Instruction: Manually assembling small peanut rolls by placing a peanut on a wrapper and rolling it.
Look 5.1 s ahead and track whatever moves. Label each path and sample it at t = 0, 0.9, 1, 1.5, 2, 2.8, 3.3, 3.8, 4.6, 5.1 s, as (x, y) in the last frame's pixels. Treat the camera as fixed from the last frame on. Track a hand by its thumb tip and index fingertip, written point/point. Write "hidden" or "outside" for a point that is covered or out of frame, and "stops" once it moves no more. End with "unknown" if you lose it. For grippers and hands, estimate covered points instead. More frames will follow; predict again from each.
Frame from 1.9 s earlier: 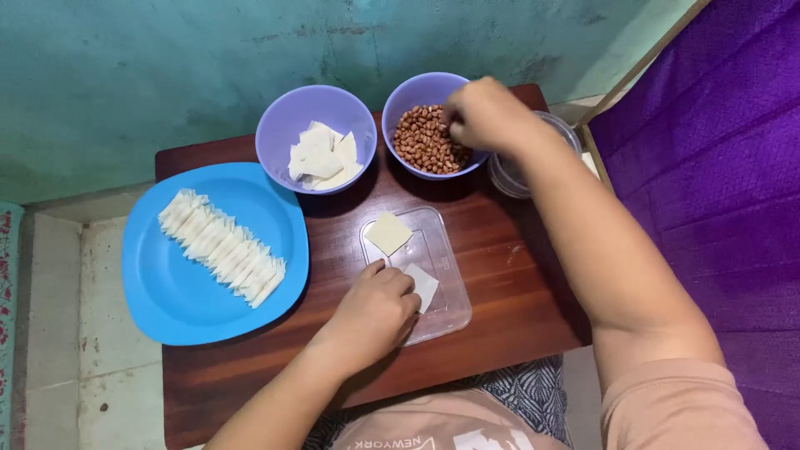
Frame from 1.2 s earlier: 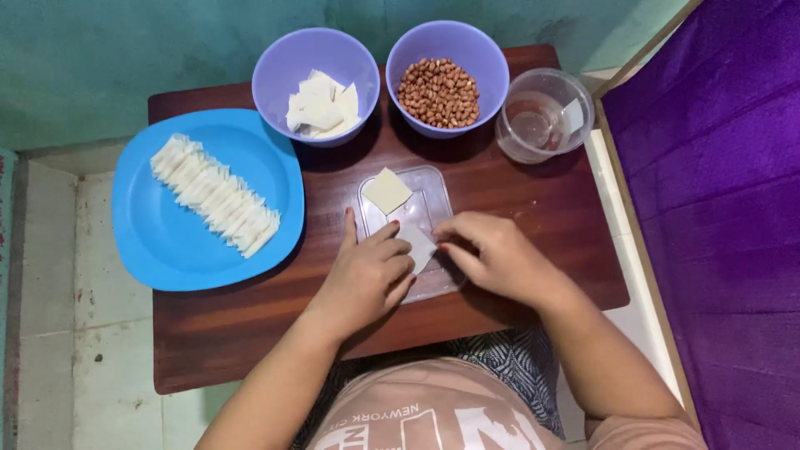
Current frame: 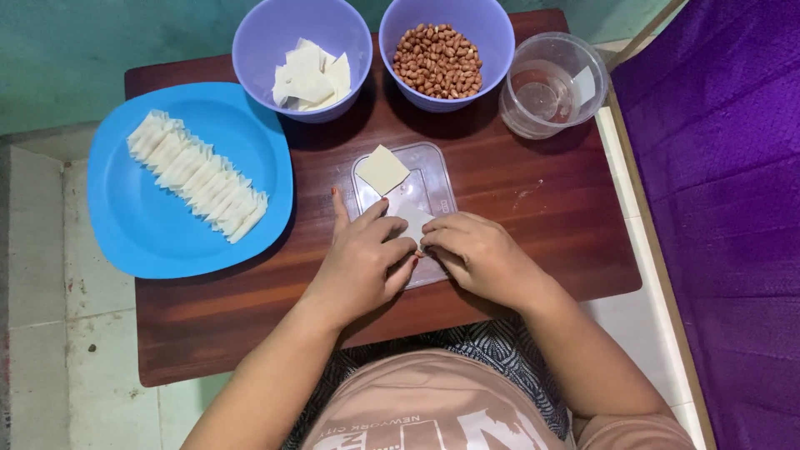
left hand: (415, 258)/(413, 248) (414, 235)/(412, 230) (417, 238)/(414, 234) (413, 242)/(413, 238) (412, 242)/(412, 239) (413, 248)/(412, 240) (414, 254)/(411, 241) (414, 258)/(411, 243) (413, 250)/(410, 244) (412, 243)/(407, 241)

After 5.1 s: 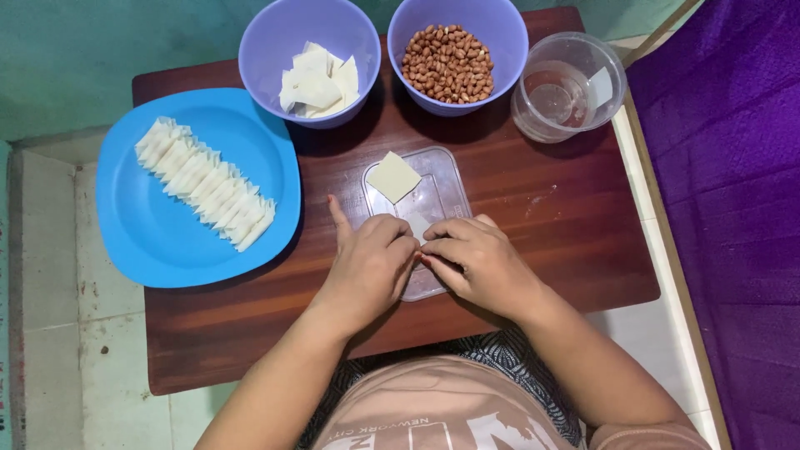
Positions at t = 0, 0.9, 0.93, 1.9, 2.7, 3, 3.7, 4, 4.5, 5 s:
right hand: (427, 260)/(422, 252) (437, 256)/(423, 252) (436, 257)/(423, 252) (429, 258)/(426, 255) (427, 259)/(427, 254) (429, 258)/(427, 253) (446, 252)/(427, 243) (433, 259)/(427, 251) (429, 257)/(428, 250) (436, 248)/(426, 243)

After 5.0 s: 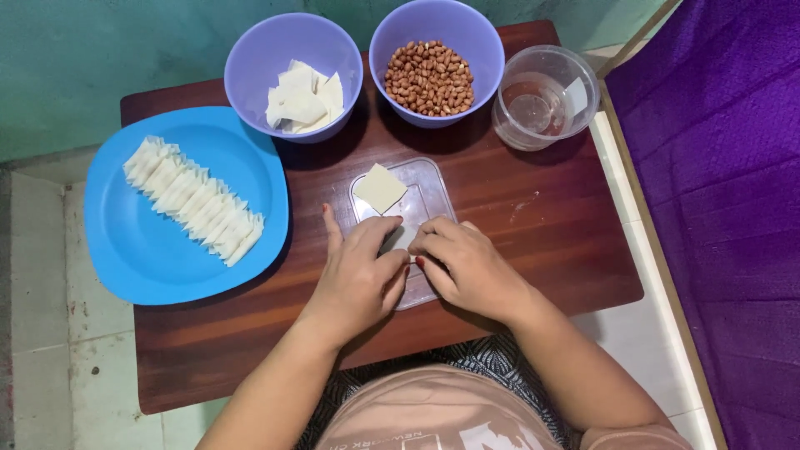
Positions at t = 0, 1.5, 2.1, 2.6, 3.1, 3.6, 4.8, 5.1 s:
right hand: (420, 259)/(411, 254) (439, 255)/(411, 247) (422, 266)/(418, 262) (423, 264)/(420, 259) (429, 256)/(417, 255) (422, 263)/(417, 256) stops

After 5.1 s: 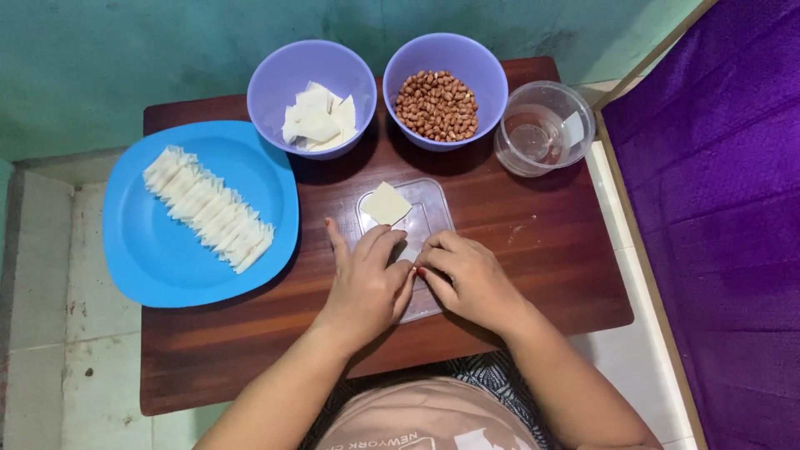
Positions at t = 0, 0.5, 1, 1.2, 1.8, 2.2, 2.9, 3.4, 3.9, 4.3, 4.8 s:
thin white wrapper (peanut roll): (411, 259) (412, 265) (413, 264) (413, 265) (413, 266) (413, 262) (415, 262) (414, 271) (417, 303) (415, 305) (413, 295)
left hand: (412, 268)/(407, 264) (408, 265)/(405, 261) (409, 265)/(406, 261) (408, 265)/(405, 258) (408, 265)/(407, 260) (408, 262)/(406, 257) (405, 264)/(402, 260) (407, 282)/(412, 279) (412, 306)/(420, 307) (395, 328)/(404, 286) (399, 314)/(401, 302)
right hand: (424, 273)/(420, 270) (421, 273)/(416, 265) (422, 269)/(416, 261) (420, 275)/(414, 260) (422, 267)/(417, 263) (421, 267)/(415, 260) (435, 262)/(417, 253) (421, 293)/(418, 265) (416, 315)/(411, 299) (422, 314)/(421, 299) (413, 309)/(408, 281)

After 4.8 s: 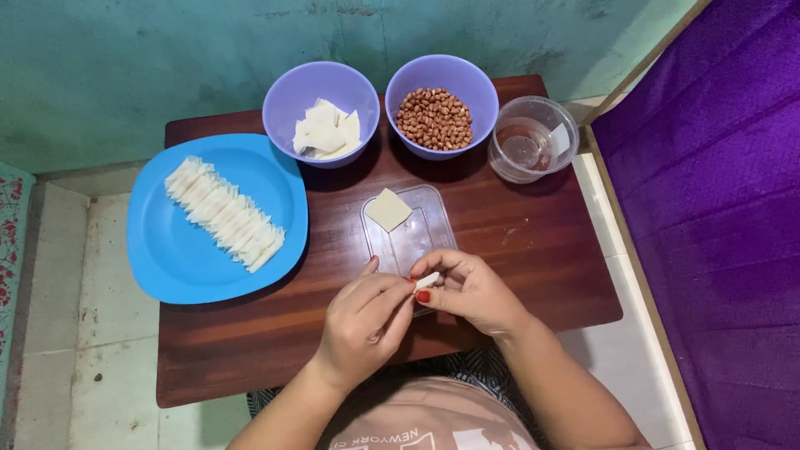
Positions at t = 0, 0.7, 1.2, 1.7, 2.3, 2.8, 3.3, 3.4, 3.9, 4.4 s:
thin white wrapper (peanut roll): (422, 284) (408, 282) (332, 267) (264, 254) (272, 252) stops
stack of square wrappers: (389, 210) (389, 210) (389, 210) (389, 210) (389, 210) (392, 209) (400, 198) stops
left hand: (411, 299)/(412, 288) (393, 297)/(395, 288) (335, 268)/(337, 269) (264, 253)/(263, 256) (266, 253)/(265, 255) (384, 227)/(375, 208) (399, 208)/(394, 201) (393, 196)/(388, 196) (417, 213)/(405, 207) (415, 218)/(404, 202)
right hand: (421, 299)/(417, 274) (412, 292)/(407, 282) (413, 280)/(412, 251) (430, 266)/(430, 251) (420, 274)/(419, 262) (433, 230)/(424, 217) (418, 193)/(410, 183) (418, 194)/(413, 187) (421, 191)/(413, 192) (416, 202)/(413, 195)

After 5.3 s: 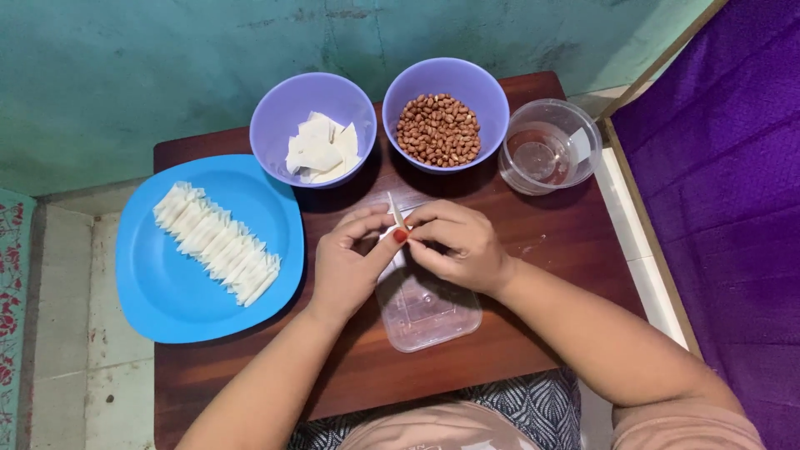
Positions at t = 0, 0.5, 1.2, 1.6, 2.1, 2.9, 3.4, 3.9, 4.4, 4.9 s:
stack of square wrappers: (396, 215) (399, 212) (399, 213) (399, 215) (400, 217) (398, 219) (396, 213) (396, 221) (390, 217) (394, 231)
thin translucent square wrapper: hidden hidden hidden hidden hidden hidden hidden (406, 222) (417, 213) (431, 236)
left hand: (403, 234)/(392, 222) (397, 238)/(397, 216) (402, 234)/(402, 222) (401, 235)/(402, 223) (407, 242)/(401, 226) (390, 234)/(395, 232) (398, 234)/(400, 229) (385, 230)/(386, 233) (366, 225)/(370, 228) (371, 235)/(372, 239)
right hand: (405, 239)/(410, 241) (405, 236)/(405, 225) (411, 238)/(408, 235) (414, 238)/(412, 236) (414, 236)/(413, 236) (415, 233)/(413, 234) (408, 230)/(409, 225) (418, 220)/(419, 219) (438, 214)/(438, 211) (451, 246)/(449, 244)

